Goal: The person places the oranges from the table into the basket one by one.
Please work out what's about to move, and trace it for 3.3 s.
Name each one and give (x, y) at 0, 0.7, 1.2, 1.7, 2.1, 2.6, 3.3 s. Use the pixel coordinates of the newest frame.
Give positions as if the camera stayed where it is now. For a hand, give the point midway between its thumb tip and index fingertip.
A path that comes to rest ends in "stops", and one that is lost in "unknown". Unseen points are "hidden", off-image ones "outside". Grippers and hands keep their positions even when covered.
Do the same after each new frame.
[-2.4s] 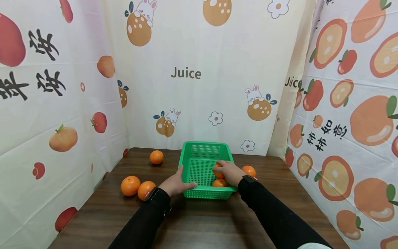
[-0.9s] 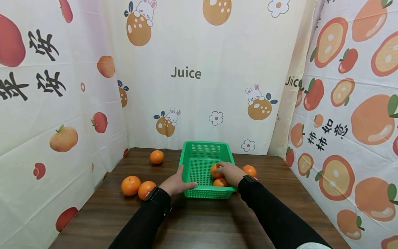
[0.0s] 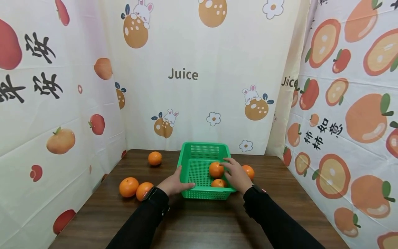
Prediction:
right hand: (223, 169) (229, 175) (236, 179) (246, 179) (246, 181) (239, 180) (232, 181)

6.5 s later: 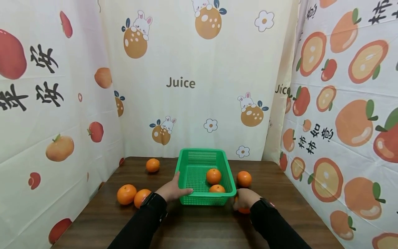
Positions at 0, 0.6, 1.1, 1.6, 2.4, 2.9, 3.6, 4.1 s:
orange: (244, 205) (244, 204) (245, 197) (246, 189) (241, 185) (230, 182) (222, 182) (216, 183)
right hand: (237, 207) (237, 204) (239, 198) (241, 191) (235, 188) (224, 185) (215, 185) (209, 187)

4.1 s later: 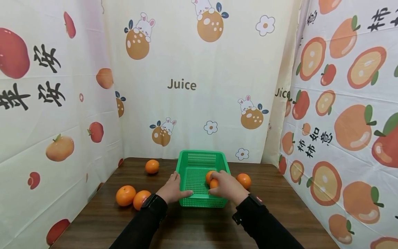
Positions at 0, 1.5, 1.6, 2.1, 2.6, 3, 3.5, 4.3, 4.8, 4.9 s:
orange: (216, 185) (210, 182) (210, 183) (208, 184) (206, 184) (204, 185) (202, 186) (201, 186) hidden hidden
right hand: (209, 188) (203, 184) (203, 184) (200, 184) (200, 184) (197, 186) (195, 187) (195, 188) (195, 192) (195, 192)

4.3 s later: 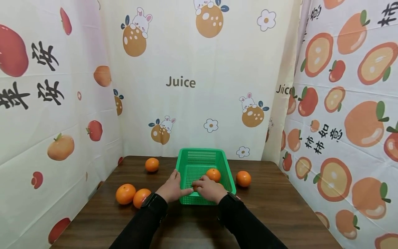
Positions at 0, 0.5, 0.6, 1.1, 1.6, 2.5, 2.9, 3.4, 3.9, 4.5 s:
right hand: (193, 189) (193, 193) (193, 193) (194, 192) (194, 192) (197, 186) (204, 188) (216, 189) (229, 191) (241, 198)

